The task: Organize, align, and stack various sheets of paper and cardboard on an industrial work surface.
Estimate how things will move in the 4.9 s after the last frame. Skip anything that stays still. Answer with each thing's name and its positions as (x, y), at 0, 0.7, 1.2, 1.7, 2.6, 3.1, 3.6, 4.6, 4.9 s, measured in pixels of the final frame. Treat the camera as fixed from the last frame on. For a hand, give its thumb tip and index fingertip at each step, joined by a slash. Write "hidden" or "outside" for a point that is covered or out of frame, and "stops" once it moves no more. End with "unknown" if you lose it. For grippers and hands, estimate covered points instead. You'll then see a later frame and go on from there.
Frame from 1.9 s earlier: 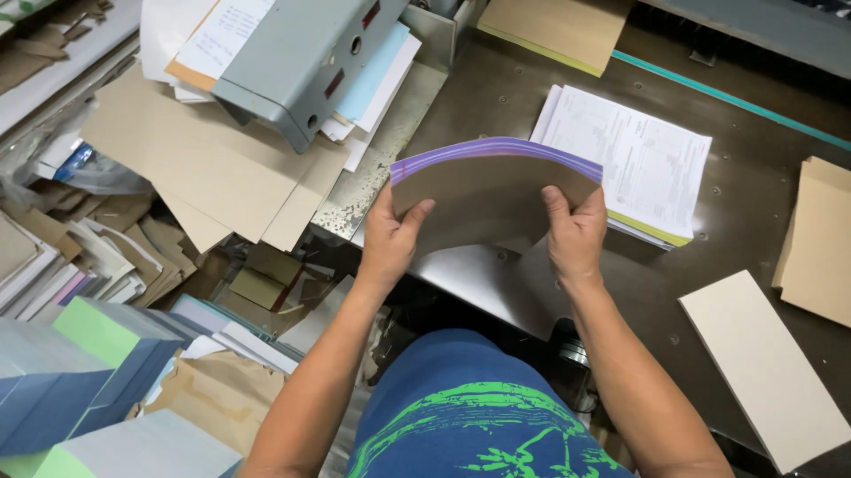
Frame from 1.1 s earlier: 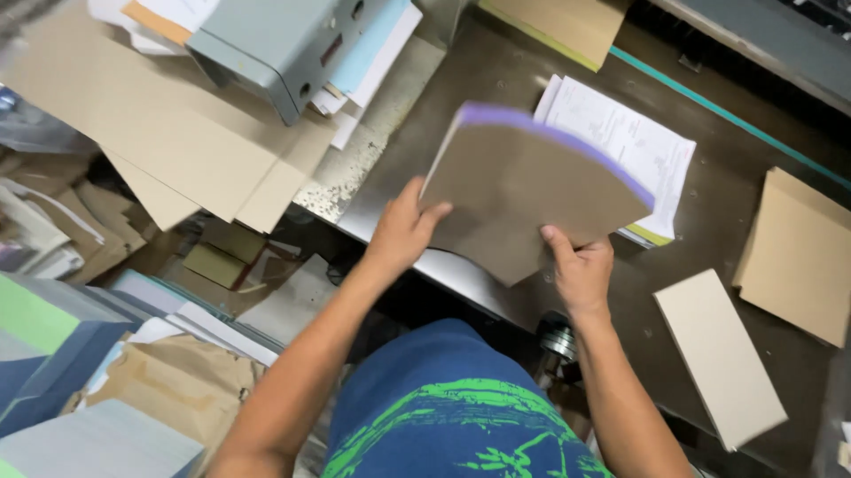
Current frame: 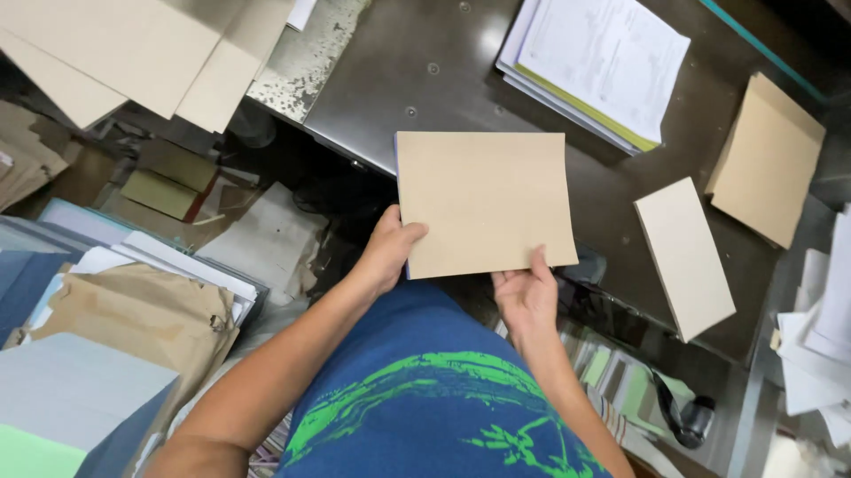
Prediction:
brown-covered paper bundle with purple edge: (485, 203) (533, 150) outside outside outside outside outside stops
bundle of white, pink and yellow printed forms: (605, 64) (605, 64) (605, 64) (605, 64) (605, 64) (605, 64) (605, 64) (581, 34) (576, 29)
left hand: (424, 226)/(423, 211) (453, 151)/(460, 125) outside outside outside outside (440, 47)/(432, 35) (629, 129)/(645, 84) (636, 100)/(639, 86)
right hand: (533, 248)/(522, 237) (583, 223)/(584, 207) outside outside outside outside (714, 88)/(712, 84) (687, 100)/(667, 98) (673, 98)/(643, 98)

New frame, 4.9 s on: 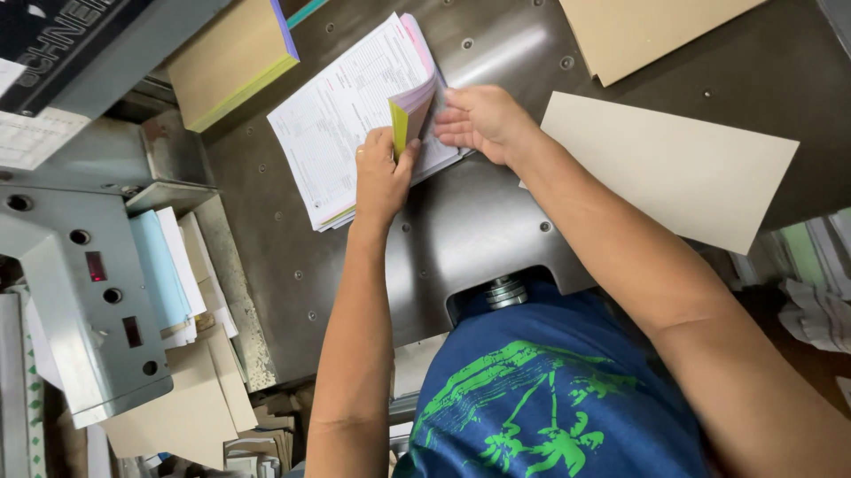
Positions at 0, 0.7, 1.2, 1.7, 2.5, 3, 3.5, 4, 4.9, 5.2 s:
bundle of white, pink and yellow printed forms: (352, 119) (374, 138) (397, 276) (402, 268) (380, 283) (385, 283) (396, 278) (402, 277) stops
left hand: (415, 144)/(407, 130) (290, 256)/(271, 258) (343, 343)/(324, 318) (339, 327)/(301, 318) (395, 279)/(406, 267) (396, 281)/(407, 269) (398, 281)/(408, 271) (402, 283)/(408, 272) (386, 289)/(407, 280) (390, 294)/(409, 275)
right hand: (448, 89)/(440, 103) (443, 153)/(436, 123) (447, 286)/(442, 252) (448, 266)/(434, 256) (420, 307)/(405, 279) (422, 305)/(411, 275) (437, 293)/(420, 265) (430, 290)/(427, 235) (464, 225)/(439, 245) (471, 223)/(459, 230)

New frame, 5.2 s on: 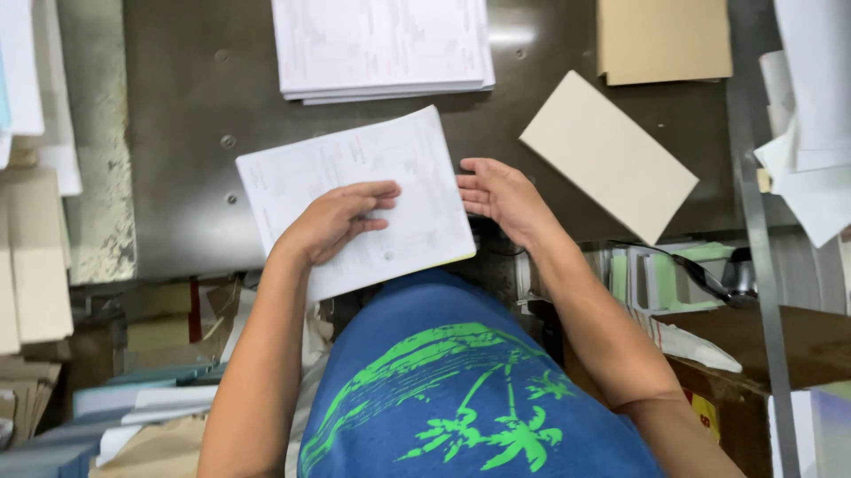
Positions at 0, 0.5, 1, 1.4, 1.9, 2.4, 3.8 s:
brown cardboard cover sheet: (665, 40) (665, 40) (665, 40) (665, 40) outside outside (362, 198)
left hand: (373, 201)/(394, 190) (399, 210)/(402, 195) (398, 210)/(400, 195) (399, 214)/(399, 196) (397, 215)/(397, 198) (394, 217)/(393, 201) (274, 239)/(258, 221)
right hand: (488, 154)/(459, 162) (618, 88)/(643, 53) (595, 74)/(624, 57) (596, 82)/(623, 62) (595, 22)/(628, 10) (584, 6)/outside (394, 271)/(375, 256)

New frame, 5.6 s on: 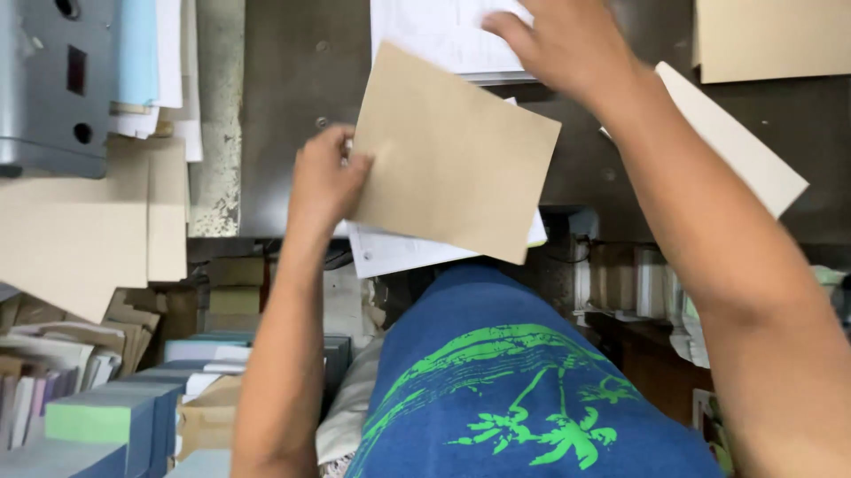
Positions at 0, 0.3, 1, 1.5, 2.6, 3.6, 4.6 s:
bundle of white, pink and yellow printed forms: (439, 212) (444, 193) (431, 189) (434, 205) (434, 189) (436, 188) (419, 113)
brown cardboard cover sheet: (449, 153) (436, 191) (437, 184) (436, 157) (434, 184) (434, 187) (425, 149)
left hand: (370, 155)/(365, 138) (353, 220)/(345, 210) (363, 218)/(356, 204) (359, 222)/(352, 210) (363, 223)/(339, 205) (327, 193)/(350, 198) (336, 189)/(313, 158)

